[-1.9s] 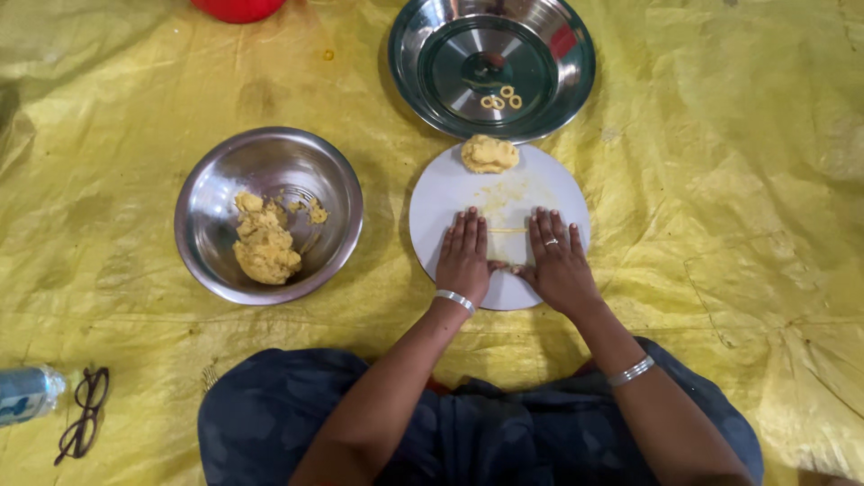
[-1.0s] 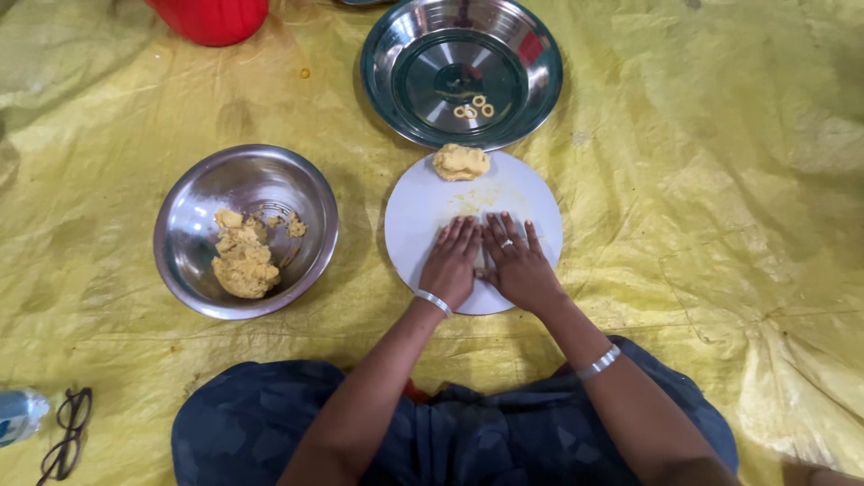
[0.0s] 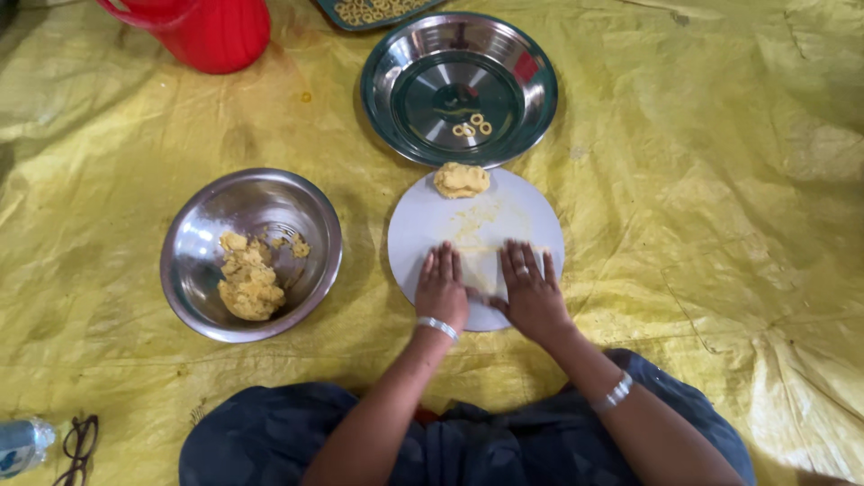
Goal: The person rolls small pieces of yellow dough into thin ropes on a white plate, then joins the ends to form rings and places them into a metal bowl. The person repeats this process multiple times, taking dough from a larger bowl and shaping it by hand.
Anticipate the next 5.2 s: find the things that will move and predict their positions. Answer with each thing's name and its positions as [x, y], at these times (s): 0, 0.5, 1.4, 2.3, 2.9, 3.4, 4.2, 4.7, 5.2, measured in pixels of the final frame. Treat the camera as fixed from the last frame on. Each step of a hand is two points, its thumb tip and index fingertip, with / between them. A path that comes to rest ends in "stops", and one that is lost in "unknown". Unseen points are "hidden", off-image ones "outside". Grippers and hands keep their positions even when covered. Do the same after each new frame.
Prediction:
small yellow dough ring: hidden hidden hidden [502, 255] [499, 262] [497, 268] [497, 275] [478, 223] [461, 79]
left hand: [476, 284]/[454, 248] [486, 282]/[452, 240] [495, 262]/[502, 268] [491, 252]/[489, 233] [493, 253]/[497, 246] [496, 262]/[495, 247] [496, 269]/[492, 249] [471, 219]/[472, 207] [456, 86]/[452, 66]
right hand: [487, 300]/[507, 249] [499, 286]/[512, 242] [517, 268]/[517, 265] [516, 258]/[505, 253] [506, 264]/[507, 254] [500, 268]/[508, 259] [504, 265]/[501, 260] [505, 265]/[506, 248] [514, 259]/[514, 249]

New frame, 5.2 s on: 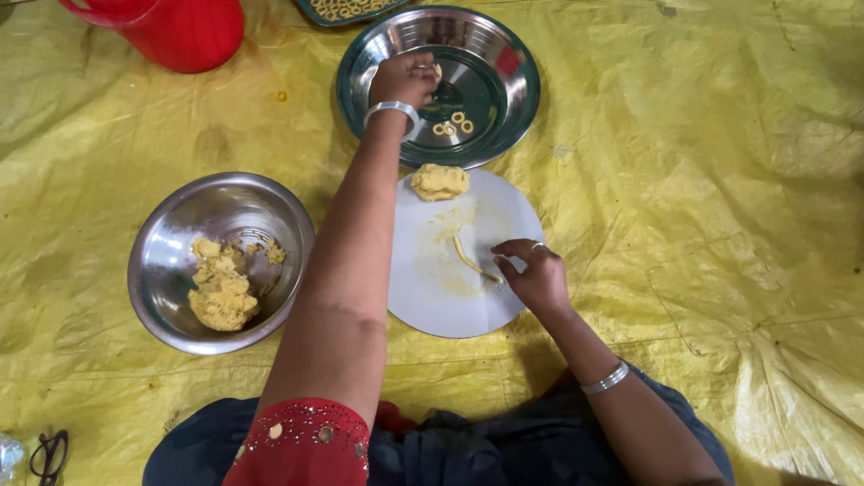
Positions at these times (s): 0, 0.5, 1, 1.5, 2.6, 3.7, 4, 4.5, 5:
thin yellow dough rope: [468, 261] [468, 256] [474, 248] [468, 253] [481, 260] [488, 264] [484, 267] [507, 246] [498, 252]
small yellow dough ring: [436, 72] [421, 133] stops
small yellow dough ring: hidden hidden hidden hidden hidden [483, 278] [478, 280] [473, 266] [473, 177]
left hand: [436, 77]/[431, 54] [419, 34]/outside [462, 257]/[468, 277] [462, 246]/[463, 239] [481, 255]/[482, 267] [479, 263]/[482, 275] [479, 263]/[482, 273] [472, 254]/[474, 266] [453, 81]/[436, 77]
right hand: [497, 258]/[497, 248] [492, 271]/[492, 259] [490, 264]/[495, 258] [487, 273]/[484, 261] [486, 259]/[484, 242] [487, 265]/[484, 263] [485, 270]/[482, 266] [517, 230]/[503, 242] [504, 242]/[498, 252]

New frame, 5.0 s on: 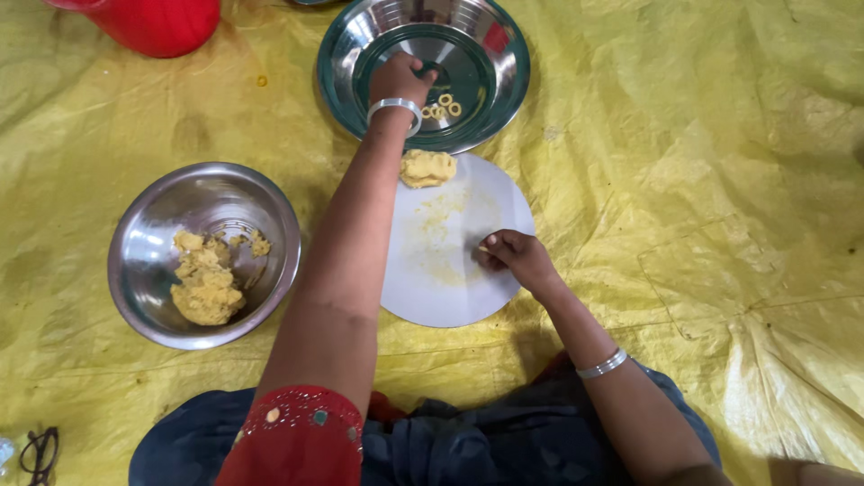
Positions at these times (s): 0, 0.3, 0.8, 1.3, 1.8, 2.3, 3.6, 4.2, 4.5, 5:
thin yellow dough rope: [483, 248] [477, 243] [457, 242] [459, 240] [461, 239] [461, 239] hidden hidden hidden hidden
small yellow dough ring: [456, 170] [456, 115] stops
left hand: [434, 71]/[417, 66] [442, 193]/[443, 194] [428, 250]/[428, 236] [414, 229]/[415, 221] [427, 230]/[421, 196] [429, 242]/[426, 193] [411, 235]/[423, 208] [418, 264]/[422, 208] stops
right hand: [490, 238]/[484, 248] [488, 247]/[481, 240] [476, 238]/[477, 225] [434, 271]/[465, 222] [454, 189]/[465, 147] [464, 170]/[468, 164] [473, 206]/[521, 175] [473, 198]/[519, 163] [429, 280]/[462, 232] [462, 215]/[501, 180]

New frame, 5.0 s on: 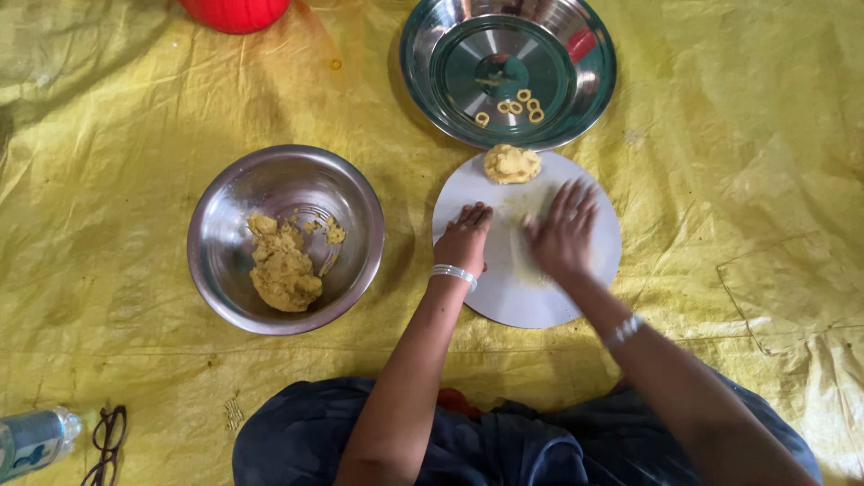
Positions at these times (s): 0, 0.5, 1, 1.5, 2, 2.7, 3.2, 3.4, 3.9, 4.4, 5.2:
long yellow dough rope: hidden hidden hidden [529, 261] [519, 235] [495, 250] [533, 207] [502, 238] [515, 206] [522, 256] [518, 248]
left hand: [481, 263]/[489, 209] [479, 261]/[486, 207] [467, 239]/[489, 207] [463, 238]/[486, 207] [464, 233]/[483, 204] [475, 224]/[480, 198] [483, 220]/[469, 188] [486, 217]/[468, 187] [484, 217]/[466, 188] [485, 241]/[492, 224] [499, 240]/[481, 198]
right hand: [526, 218]/[568, 186] [535, 211]/[586, 175] [500, 279]/[536, 229] [543, 215]/[589, 187] [523, 208]/[576, 168] [490, 257]/[530, 208] [542, 175]/[594, 139] [493, 251]/[531, 205] [518, 207]/[565, 169] [550, 273]/[554, 258] [524, 223]/[568, 180]

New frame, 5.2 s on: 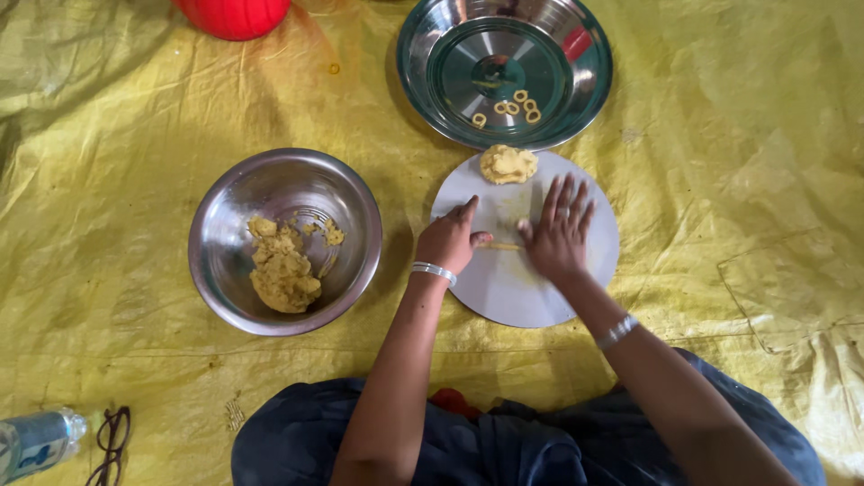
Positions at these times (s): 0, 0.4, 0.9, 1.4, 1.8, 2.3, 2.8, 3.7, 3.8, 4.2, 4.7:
long yellow dough rope: [510, 247] [510, 232] [520, 240] [515, 245] [491, 251] [485, 253] [501, 247] [517, 236] [516, 237] [500, 234] [497, 224]
left hand: [491, 238]/[472, 196] [495, 234]/[468, 191] [490, 249]/[475, 202] [472, 241]/[472, 237] [465, 218]/[466, 205] [476, 238]/[470, 211] [482, 234]/[468, 207] [481, 232]/[468, 204] [480, 233]/[468, 207] [505, 237]/[504, 248] [499, 240]/[496, 231]
right hand: [516, 221]/[560, 176] [526, 189]/[577, 152] [534, 169]/[576, 137] [528, 195]/[572, 158] [498, 225]/[553, 187] [492, 224]/[546, 186] [508, 224]/[558, 183] [572, 172]/[603, 151] [568, 211]/[578, 191] [542, 249]/[542, 237] [548, 258]/[552, 242]

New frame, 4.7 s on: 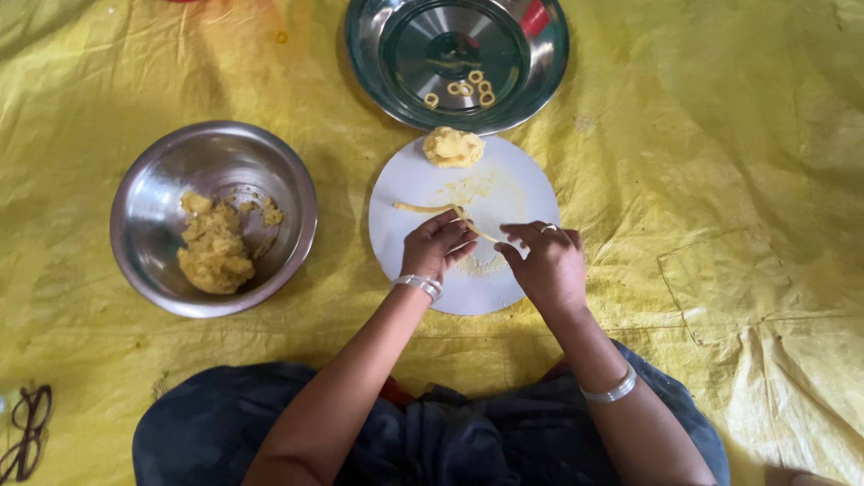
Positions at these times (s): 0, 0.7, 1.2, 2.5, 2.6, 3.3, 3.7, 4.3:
small yellow dough ring: hidden hidden [491, 238] [484, 255] [484, 255] [491, 244] stops
left hand: [459, 228]/[458, 218] [476, 230]/[480, 224] [478, 231]/[484, 234] [482, 239]/[488, 253] [482, 239]/[487, 255] [482, 237]/[488, 249] stops
right hand: [501, 250]/[507, 233] [496, 234]/[497, 226] [492, 235]/[494, 229] [491, 244]/[482, 231] [491, 244]/[483, 233] [504, 227]/[504, 217] [493, 246]/[485, 235] [489, 245]/[485, 228]

